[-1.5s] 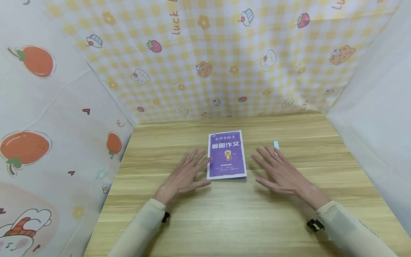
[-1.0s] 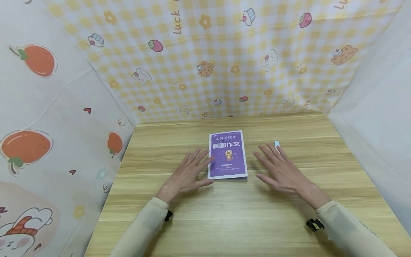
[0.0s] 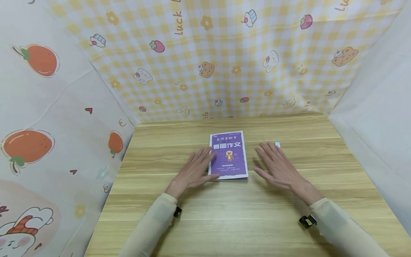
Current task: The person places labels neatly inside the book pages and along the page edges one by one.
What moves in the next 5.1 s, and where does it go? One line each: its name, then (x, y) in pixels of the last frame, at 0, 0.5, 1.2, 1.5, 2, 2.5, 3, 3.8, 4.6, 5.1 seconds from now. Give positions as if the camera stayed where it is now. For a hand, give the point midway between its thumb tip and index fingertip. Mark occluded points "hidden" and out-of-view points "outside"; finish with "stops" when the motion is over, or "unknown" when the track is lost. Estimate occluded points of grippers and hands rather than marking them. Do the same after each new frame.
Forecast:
right hand: (254, 159) (253, 158) (250, 159) (250, 160) (249, 161) (245, 163) unknown

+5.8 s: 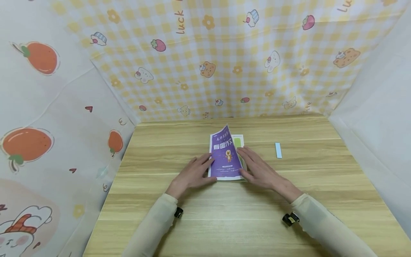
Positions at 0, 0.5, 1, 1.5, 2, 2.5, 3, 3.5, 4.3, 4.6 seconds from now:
left hand: (213, 169) (206, 159) (204, 151) (211, 147) stops
right hand: (237, 161) (232, 161) (228, 163) (223, 166) (219, 168) (218, 170) (217, 171) (218, 173) (219, 174) (216, 176)

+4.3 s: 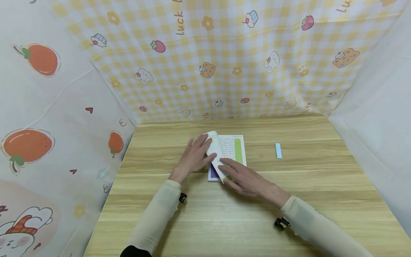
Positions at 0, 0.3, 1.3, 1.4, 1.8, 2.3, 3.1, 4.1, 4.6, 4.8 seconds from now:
purple-covered book: (224, 157) (223, 157) (220, 157) (220, 157) (218, 157) stops
left hand: (212, 147) (213, 146) (210, 149) (212, 150) (211, 152) (209, 153) (209, 157) (211, 161) stops
right hand: (219, 175) (216, 177) (231, 173) (232, 173) (232, 174) (233, 174) (233, 174) (247, 163) (262, 156) (267, 153)

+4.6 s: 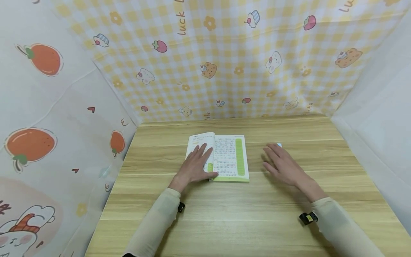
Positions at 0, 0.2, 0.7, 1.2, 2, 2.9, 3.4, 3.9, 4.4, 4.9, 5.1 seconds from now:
right hand: (263, 156) (268, 154) (276, 150) (281, 147) stops

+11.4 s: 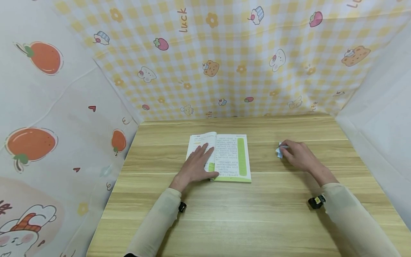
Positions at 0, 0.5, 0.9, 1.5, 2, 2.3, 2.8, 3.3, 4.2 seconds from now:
light blue sticky label: (281, 148) (278, 150) (274, 154) (270, 155) (264, 159) (262, 162) (259, 165) (252, 173) (249, 177)
right hand: (279, 149) (275, 152) (270, 154) (264, 156) (259, 160) (258, 163) (253, 167) (250, 173) (247, 179)

